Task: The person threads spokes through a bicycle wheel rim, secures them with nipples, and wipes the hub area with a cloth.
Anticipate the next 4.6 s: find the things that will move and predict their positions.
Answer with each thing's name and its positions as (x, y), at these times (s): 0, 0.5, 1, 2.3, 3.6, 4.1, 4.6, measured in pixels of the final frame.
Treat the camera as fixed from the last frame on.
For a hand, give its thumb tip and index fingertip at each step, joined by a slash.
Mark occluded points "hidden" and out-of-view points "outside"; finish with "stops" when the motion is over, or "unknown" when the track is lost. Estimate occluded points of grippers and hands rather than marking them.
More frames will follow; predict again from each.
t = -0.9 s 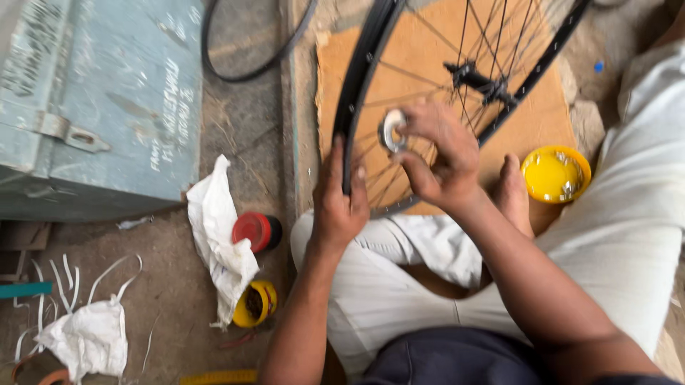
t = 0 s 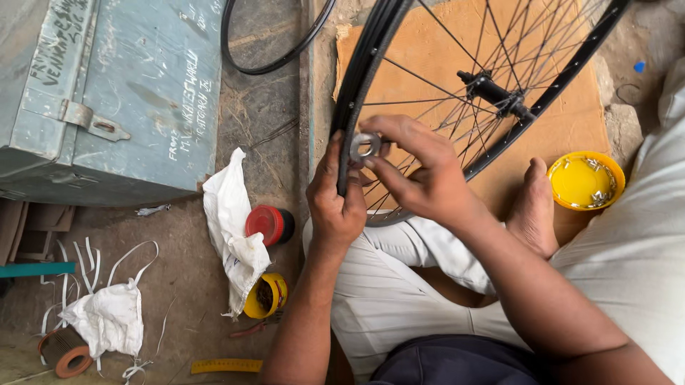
black spoked bicycle wheel: (490, 92) (487, 90) (489, 87) (467, 109) (475, 107) (474, 100) (477, 89)
round silver spoke wrench: (365, 147) (365, 137) (364, 140) (341, 152) (353, 147) stops
left hand: (347, 169)/(336, 129) (345, 169)/(336, 132) (346, 172)/(338, 130) (339, 185)/(324, 145) stops
right hand: (368, 148)/(362, 125) (369, 169)/(369, 131) (372, 151)/(364, 116) (347, 153)/(341, 146) (355, 172)/(362, 148) (362, 147)/(356, 139) (362, 167)/(356, 134)

